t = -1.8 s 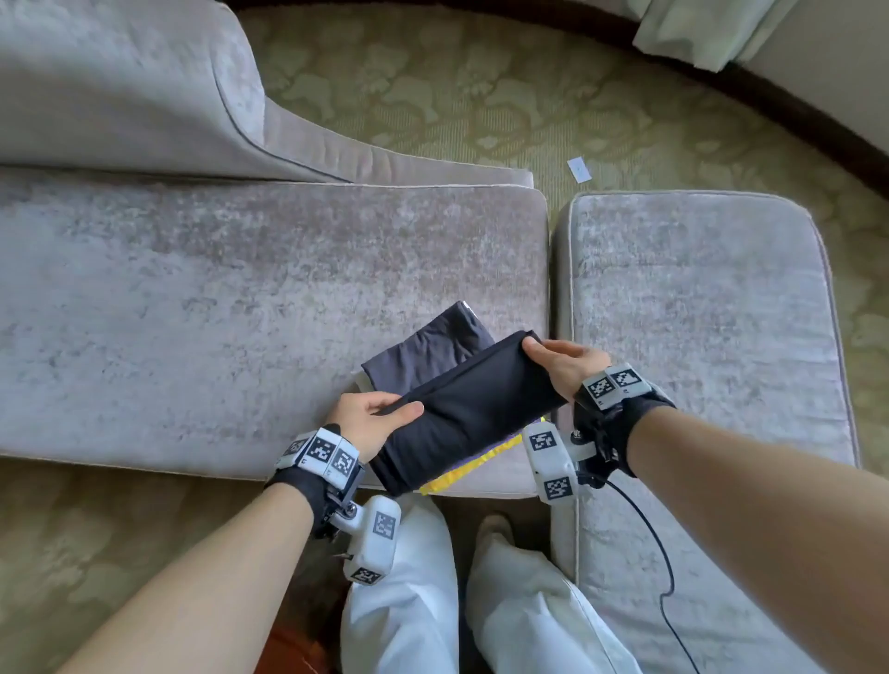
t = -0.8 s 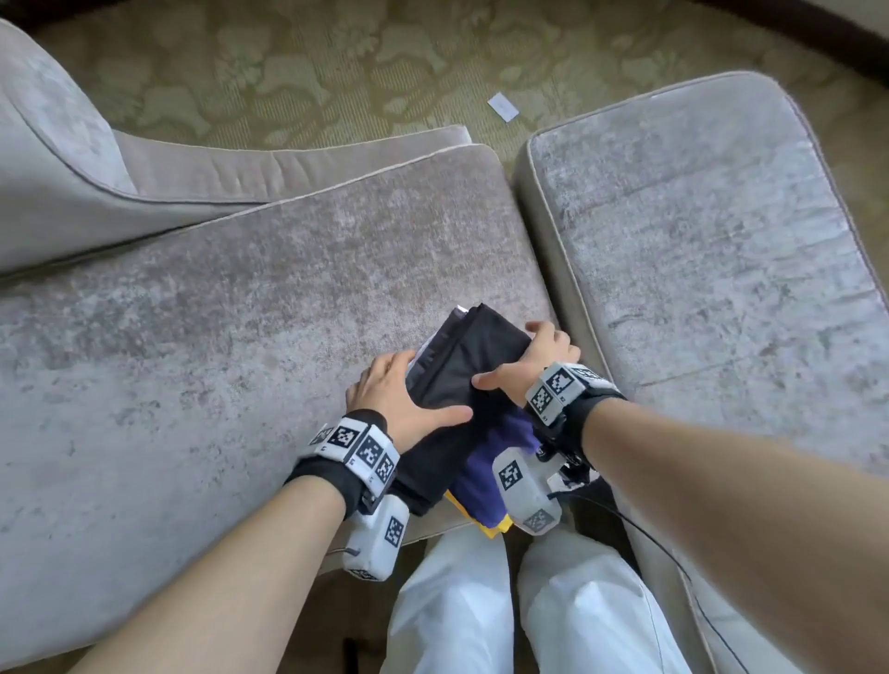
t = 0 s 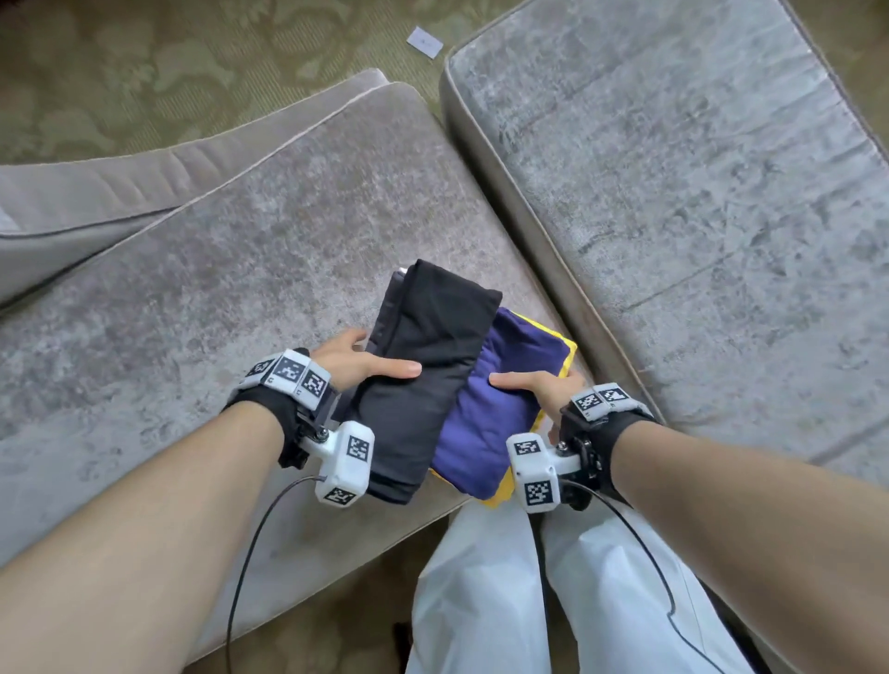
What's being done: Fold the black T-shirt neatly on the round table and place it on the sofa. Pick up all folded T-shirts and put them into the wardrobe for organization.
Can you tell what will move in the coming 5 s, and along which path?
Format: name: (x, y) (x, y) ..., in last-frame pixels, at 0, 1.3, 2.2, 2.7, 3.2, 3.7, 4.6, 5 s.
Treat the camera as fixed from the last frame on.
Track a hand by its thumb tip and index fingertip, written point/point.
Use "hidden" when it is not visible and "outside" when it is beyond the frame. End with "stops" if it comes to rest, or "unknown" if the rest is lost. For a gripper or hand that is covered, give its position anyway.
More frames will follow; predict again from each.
black folded T-shirt: (421, 375) (429, 382) (401, 371) (59, 399) hidden hidden hidden hidden
stack of gray, white and green folded T-shirts: (385, 320) (390, 324) (343, 321) (140, 291) hidden hidden hidden hidden
stack of purple, yellow and white folded T-shirts: (497, 406) (505, 415) (511, 366) (381, 242) outside hidden hidden hidden
left hand: (419, 369)/(387, 343) (429, 376)/(428, 354) (396, 366)/(406, 363) (51, 384)/(133, 384) unknown
right hand: (482, 379)/(524, 391) (494, 387)/(503, 393) (470, 334)/(490, 338) (224, 187)/(329, 200) unknown

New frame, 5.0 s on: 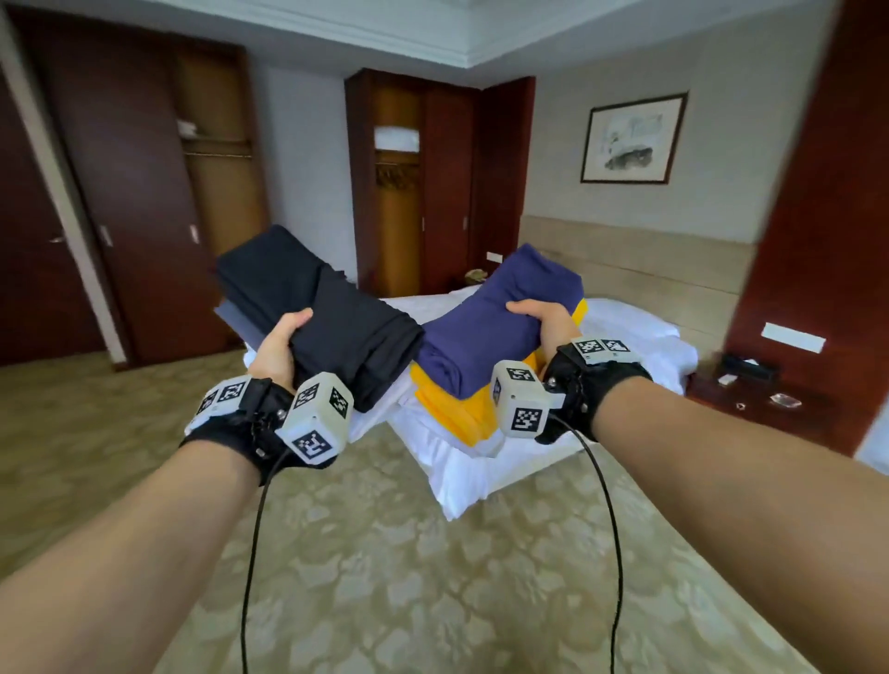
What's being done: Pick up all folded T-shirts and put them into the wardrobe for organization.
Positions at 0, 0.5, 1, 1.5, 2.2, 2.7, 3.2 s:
black folded T-shirt: (322, 313) (250, 234) (205, 195) (202, 185) (169, 172) (186, 171) (189, 171)
stack of gray, white and green folded T-shirts: (375, 410) (297, 300) (242, 246) (232, 225) (192, 205) (206, 197) (206, 194)
stack of purple, yellow and white folded T-shirts: (489, 345) (368, 246) (291, 207) (265, 194) (217, 181) (229, 178) (228, 179)
left hand: (316, 309)/(330, 314) (245, 228)/(258, 237) (204, 194)/(216, 202) (201, 180)/(209, 192) (167, 171)/(175, 179) (185, 169)/(191, 176) (189, 170)/(192, 176)
right hand: (502, 305)/(496, 309) (375, 222)/(373, 220) (293, 189)/(294, 189) (267, 180)/(267, 182) (217, 169)/(220, 170) (228, 169)/(231, 168) (227, 171)/(230, 172)

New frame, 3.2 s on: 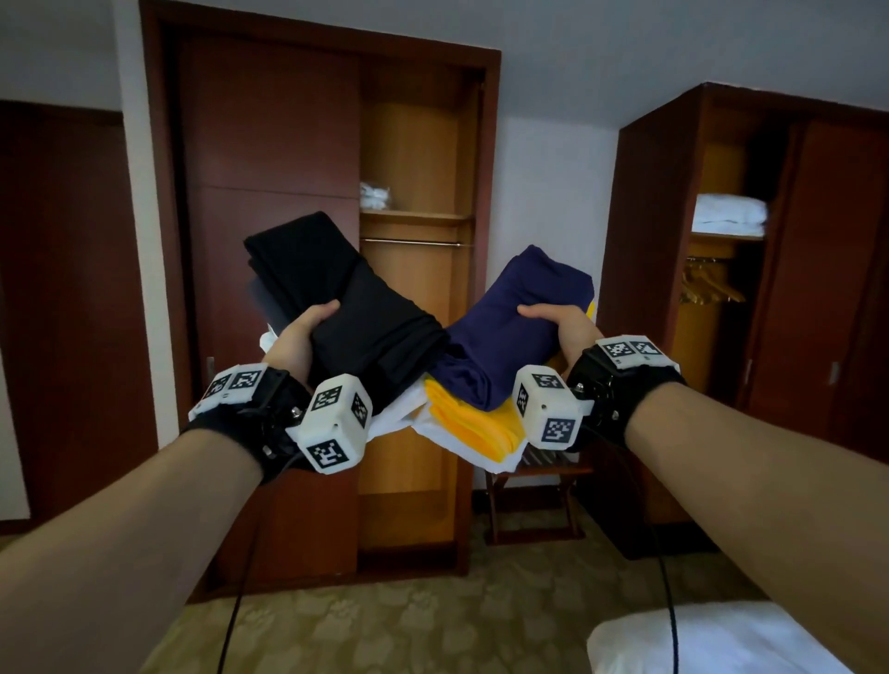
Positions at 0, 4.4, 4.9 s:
black folded T-shirt: (347, 308) (429, 190) (429, 190)
stack of gray, white and green folded T-shirts: (396, 410) (412, 199) (412, 199)
stack of purple, yellow and white folded T-shirts: (507, 347) (442, 213) (445, 214)
left hand: (346, 303)/(356, 325) (445, 214)/(449, 192) (454, 207)/(448, 186)
right hand: (509, 313)/(521, 316) (453, 187)/(457, 187) (452, 210)/(453, 208)

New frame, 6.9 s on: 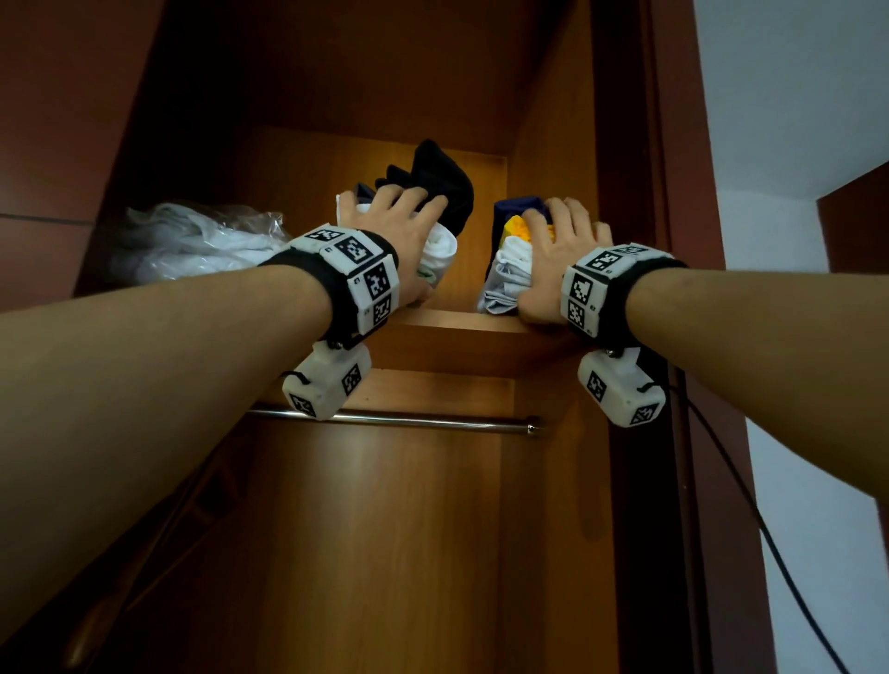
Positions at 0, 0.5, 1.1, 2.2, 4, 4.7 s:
black folded T-shirt: (436, 178) (438, 178) (372, 180) (430, 195) (456, 186) (448, 185)
stack of gray, white and green folded T-shirts: (436, 253) (438, 264) (367, 264) (446, 265) (450, 263) (480, 271)
stack of purple, yellow and white folded T-shirts: (514, 261) (487, 306) (487, 306) (487, 306) (530, 267) (517, 267)
left hand: (434, 281)/(438, 192) (434, 285)/(440, 194) (362, 241)/(329, 230) (476, 281)/(415, 262) (437, 213)/(429, 187) (512, 246)/(500, 190)
right hand: (522, 293)/(530, 214) (449, 232)/(495, 169) (369, 235)/(419, 188) (446, 238)/(460, 190) (525, 201)/(542, 208) (517, 231)/(537, 202)

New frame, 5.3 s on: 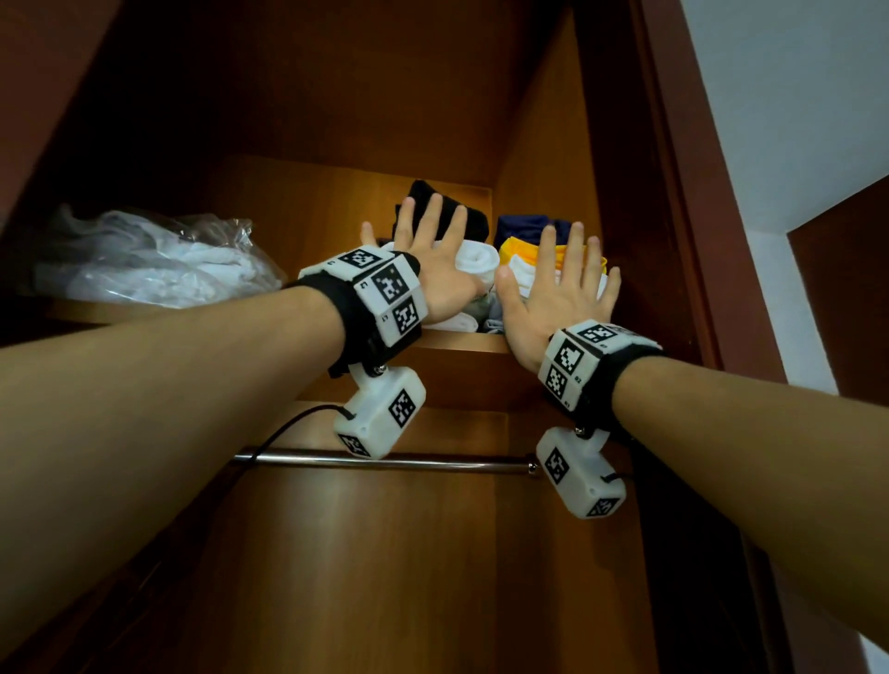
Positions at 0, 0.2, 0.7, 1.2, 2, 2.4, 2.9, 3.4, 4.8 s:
black folded T-shirt: (442, 211) (445, 215) (452, 216) (444, 219) (442, 214) (444, 224) (449, 222) (459, 223) (457, 223)
stack of gray, white and green folded T-shirts: (472, 285) (453, 286) (451, 287) (439, 288) (447, 291) (447, 291) (447, 291) (447, 291) (455, 291)
stack of purple, yellow and white folded T-shirts: (525, 261) (525, 264) (527, 264) (520, 283) (520, 283) (520, 283) (529, 283) (538, 284) (548, 266)
left hand: (491, 274)/(460, 205) (442, 253)/(364, 200) (430, 264)/(410, 281) (410, 253)/(392, 294) (412, 218)/(416, 167) (455, 224)/(438, 237) (439, 226)/(430, 236) (463, 223)/(427, 252) (455, 262)/(446, 299)
right hand: (505, 267)/(549, 225) (510, 272)/(553, 230) (501, 274)/(536, 225) (480, 251)/(485, 255) (475, 227)/(462, 198) (471, 211)/(472, 206) unknown

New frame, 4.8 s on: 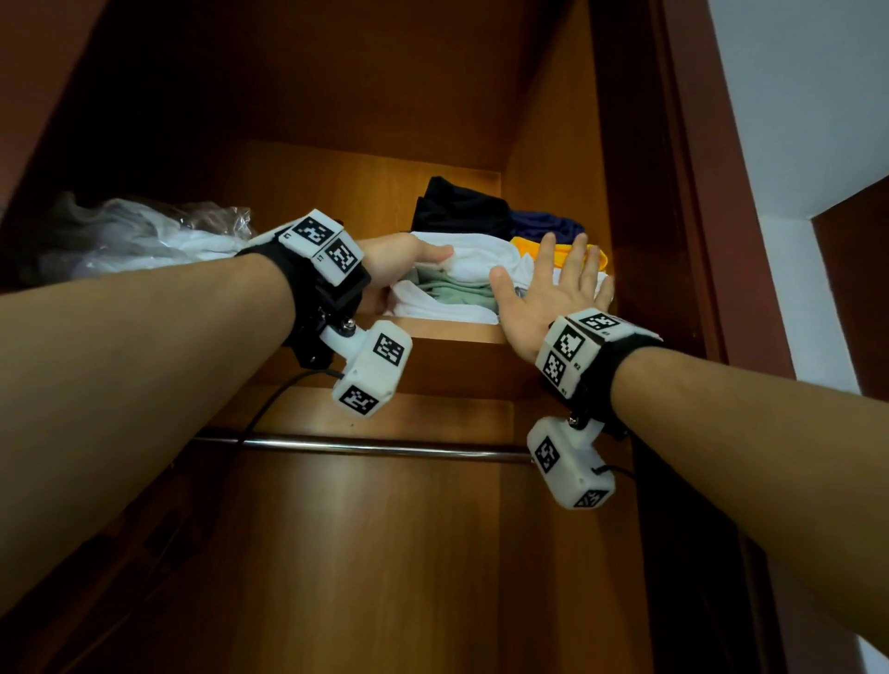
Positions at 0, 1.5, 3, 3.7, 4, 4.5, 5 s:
stack of gray, white and green folded T-shirts: (454, 282) (454, 280) (326, 311) hidden hidden hidden hidden
stack of purple, yellow and white folded T-shirts: (549, 257) (543, 266) (476, 338) hidden hidden hidden hidden
red-brown sliding wardrobe door: (31, 69) (31, 69) (31, 69) (31, 69) hidden hidden outside
left hand: (454, 252)/(446, 289) (425, 313)/(408, 299) outside unknown
right hand: (498, 271)/(550, 233) (485, 287)/(534, 242) outside outside outside outside outside

